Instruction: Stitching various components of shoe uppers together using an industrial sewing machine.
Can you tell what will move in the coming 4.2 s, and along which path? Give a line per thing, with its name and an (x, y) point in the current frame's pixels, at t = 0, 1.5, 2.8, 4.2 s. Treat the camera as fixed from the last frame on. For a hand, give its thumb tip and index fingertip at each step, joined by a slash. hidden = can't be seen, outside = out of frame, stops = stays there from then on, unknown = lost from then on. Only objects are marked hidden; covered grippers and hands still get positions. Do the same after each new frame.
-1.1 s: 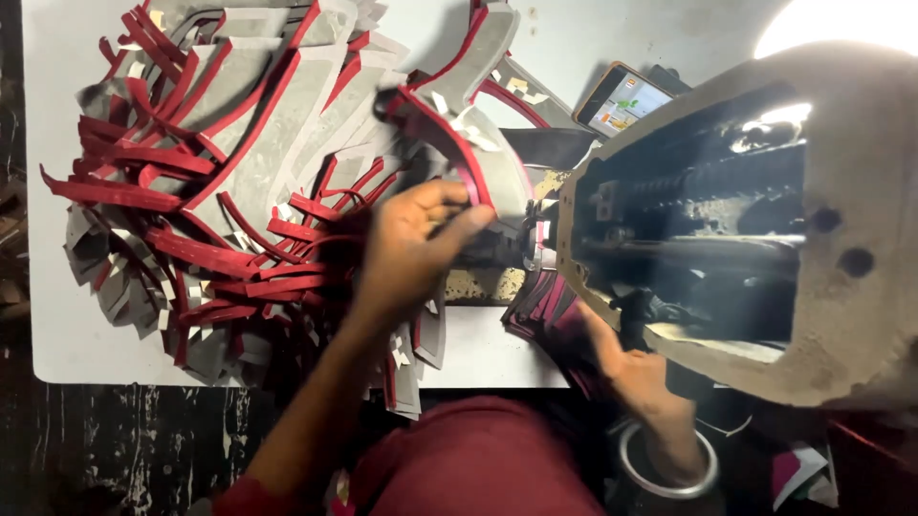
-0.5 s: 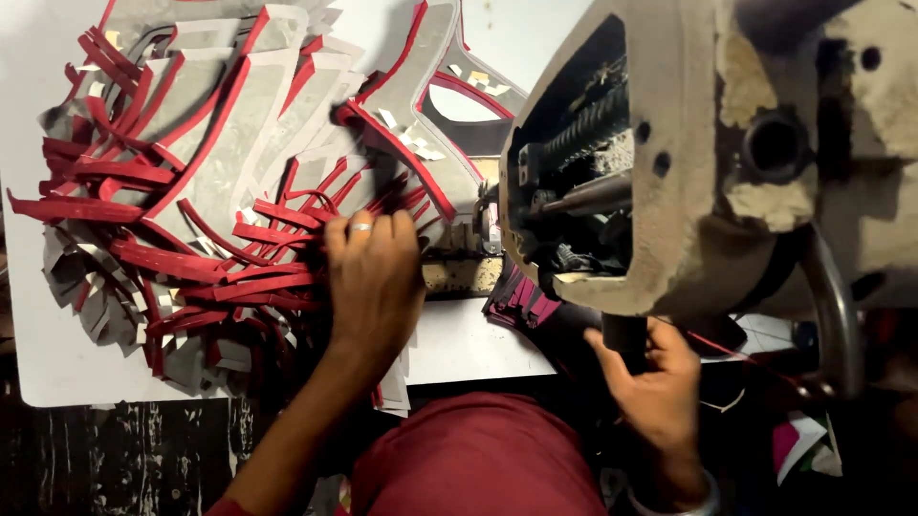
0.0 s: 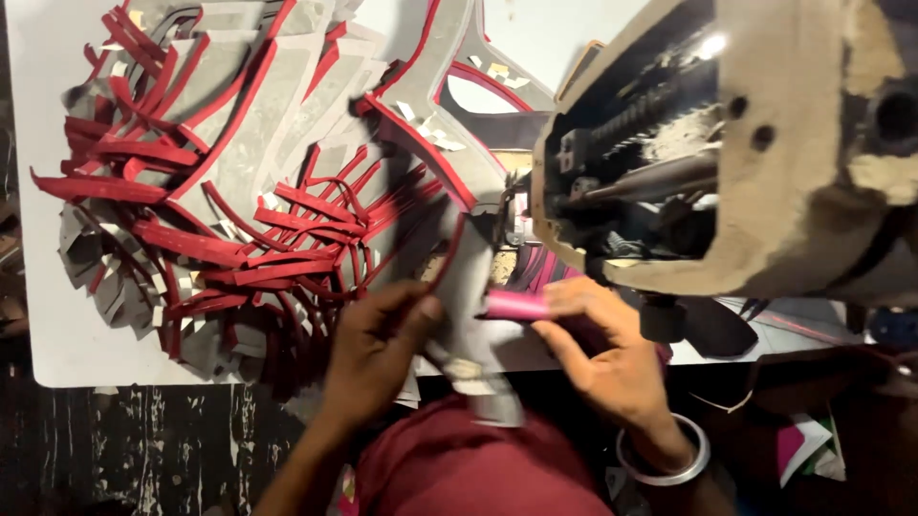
grey shoe upper panel with red trim: (465, 304) (484, 335) (498, 215) (483, 170)
magenta and black fabric piece: (519, 305) (507, 316) (475, 217) (460, 164)
left hand: (433, 305)/(442, 302) (475, 313)/(478, 284) (491, 297)/(493, 265) (485, 212)/(484, 207)
right hand: (547, 323)/(555, 312) (514, 400)/(512, 390) (537, 326)/(529, 301) (508, 330)/(502, 323)

